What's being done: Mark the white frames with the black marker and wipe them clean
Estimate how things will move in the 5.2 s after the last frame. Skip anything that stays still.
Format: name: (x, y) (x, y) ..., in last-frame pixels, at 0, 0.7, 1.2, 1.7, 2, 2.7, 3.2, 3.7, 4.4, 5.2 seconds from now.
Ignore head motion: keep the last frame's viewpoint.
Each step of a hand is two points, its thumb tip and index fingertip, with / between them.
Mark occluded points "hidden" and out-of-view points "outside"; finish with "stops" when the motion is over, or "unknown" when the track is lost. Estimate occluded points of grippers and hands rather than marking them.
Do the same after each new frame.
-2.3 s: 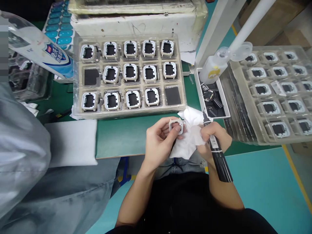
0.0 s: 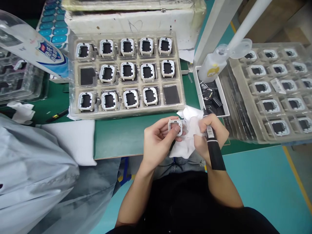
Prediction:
white watch frame: (175, 127) (178, 128) (177, 129) (179, 128) (175, 128) (170, 126) (171, 127) (169, 126) (171, 86) (173, 94)
black marker: (213, 144) (209, 145) (203, 144) (211, 144) (214, 143) (207, 140) (217, 163) (210, 150) (222, 149) (221, 153)
left hand: (184, 124)/(179, 120) (183, 127)/(181, 120) (181, 127)/(184, 120) (183, 127)/(183, 120) (182, 124)/(178, 118) (176, 121)/(173, 117) (175, 124)/(175, 118) (176, 127)/(174, 124) (177, 89)/(174, 79) (113, 65)/(113, 69)
right hand: (194, 130)/(202, 135) (193, 131)/(198, 137) (188, 133)/(193, 137) (194, 130)/(200, 136) (197, 131)/(204, 135) (199, 130)/(203, 128) (200, 149)/(208, 152) (189, 141)/(203, 127) (200, 135)/(212, 133) (206, 135)/(208, 138)

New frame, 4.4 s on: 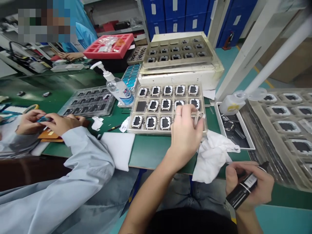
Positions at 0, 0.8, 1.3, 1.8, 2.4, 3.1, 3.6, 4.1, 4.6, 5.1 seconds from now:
white watch frame: (154, 105) (154, 104) (152, 108) (172, 145) (178, 146) (181, 148) stops
black marker: (248, 185) (247, 190) (259, 186) (238, 180) (212, 173) (211, 170) (211, 170) (211, 170) (206, 177) (212, 177)
left hand: (201, 121)/(199, 114) (158, 102)/(156, 104) (158, 107)/(150, 109) (179, 141)/(175, 138) (184, 145)/(182, 143) (183, 148)/(185, 144) (183, 149)/(185, 144) (183, 150)/(185, 146) (182, 149)/(185, 146) (184, 148)/(185, 145)
right hand: (222, 164)/(235, 164) (228, 166)/(231, 170) (240, 172)/(241, 163) unknown

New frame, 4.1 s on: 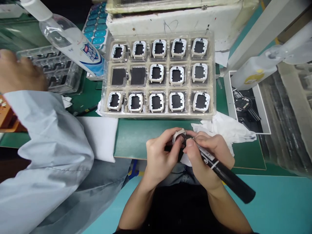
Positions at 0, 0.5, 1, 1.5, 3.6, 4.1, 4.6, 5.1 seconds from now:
white watch frame: (179, 136) (178, 136) (178, 137) (179, 137) hidden hidden (210, 143) (206, 144)
black marker: (220, 169) (213, 177) (222, 177) (220, 177) hidden hidden hidden (248, 171)
white wiping cloth: (224, 131) (224, 131) (224, 131) (224, 131) (224, 131) (224, 131) (224, 131) (219, 137)

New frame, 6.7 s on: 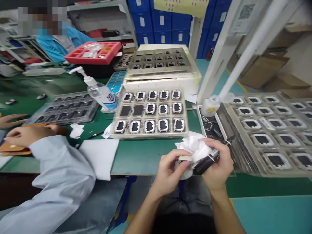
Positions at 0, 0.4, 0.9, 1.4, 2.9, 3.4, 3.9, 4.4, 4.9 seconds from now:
white watch frame: (185, 159) (187, 161) (184, 155) (183, 153) (185, 151) (181, 149) (182, 150) stops
black marker: (212, 158) (220, 160) (228, 160) (227, 169) (208, 167) (213, 166) (216, 163) (209, 164) (213, 162)
white wiping cloth: (194, 148) (198, 150) (200, 151) (198, 157) (191, 157) stops
left hand: (190, 162)/(191, 157) (193, 163)/(194, 158) (189, 156)/(189, 151) (188, 152)/(187, 147) (183, 151)/(193, 149) (188, 150)/(185, 142) (188, 150)/(186, 144) (189, 153)/(190, 147) (189, 153)/(188, 146)
right hand: (197, 150)/(205, 144) (208, 147)/(214, 147) (212, 146)/(223, 147) (208, 151)/(211, 151) (192, 159)/(193, 157) (195, 152)/(198, 155) (196, 150)/(208, 156) (192, 156)/(201, 158) (195, 148)/(205, 157)

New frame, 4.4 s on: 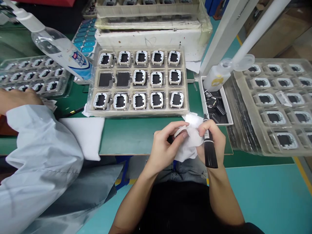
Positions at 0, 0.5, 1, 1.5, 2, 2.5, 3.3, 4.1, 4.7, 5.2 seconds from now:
white watch frame: (181, 131) (181, 131) (181, 131) (181, 131) (181, 131) (180, 130) (179, 131) (176, 132) (174, 133) (175, 131)
black marker: (210, 144) (215, 143) (210, 143) (207, 142) (205, 143) (210, 143) hidden (207, 138) (196, 141) (197, 141)
left hand: (188, 133)/(189, 126) (188, 133)/(187, 126) (187, 133)/(188, 127) (186, 132)/(188, 127) (186, 132)/(186, 127) (186, 130)/(184, 126) (187, 131)/(183, 125) (183, 128)/(177, 125) (180, 132)/(175, 127) (183, 130)/(176, 126)
right hand: (190, 136)/(200, 138) (196, 128)/(206, 137) (192, 131)/(203, 137) (192, 137)/(200, 138) (193, 135)/(199, 138) (193, 133)/(202, 138) unknown

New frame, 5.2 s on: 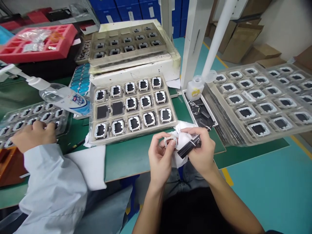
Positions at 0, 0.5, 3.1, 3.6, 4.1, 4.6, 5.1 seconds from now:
white watch frame: (169, 142) (173, 148) (174, 143) stops
black marker: (190, 146) (200, 147) hidden (200, 155) (199, 154) (205, 154) (205, 152)
left hand: (175, 140)/(170, 137) (179, 145)/(174, 142) (180, 139)/(175, 137) (180, 140)/(178, 136) (178, 142)/(181, 138) (179, 141)/(180, 138) (181, 140)/(177, 137)
right hand: (181, 137)/(186, 132) (182, 142)/(196, 133) unknown

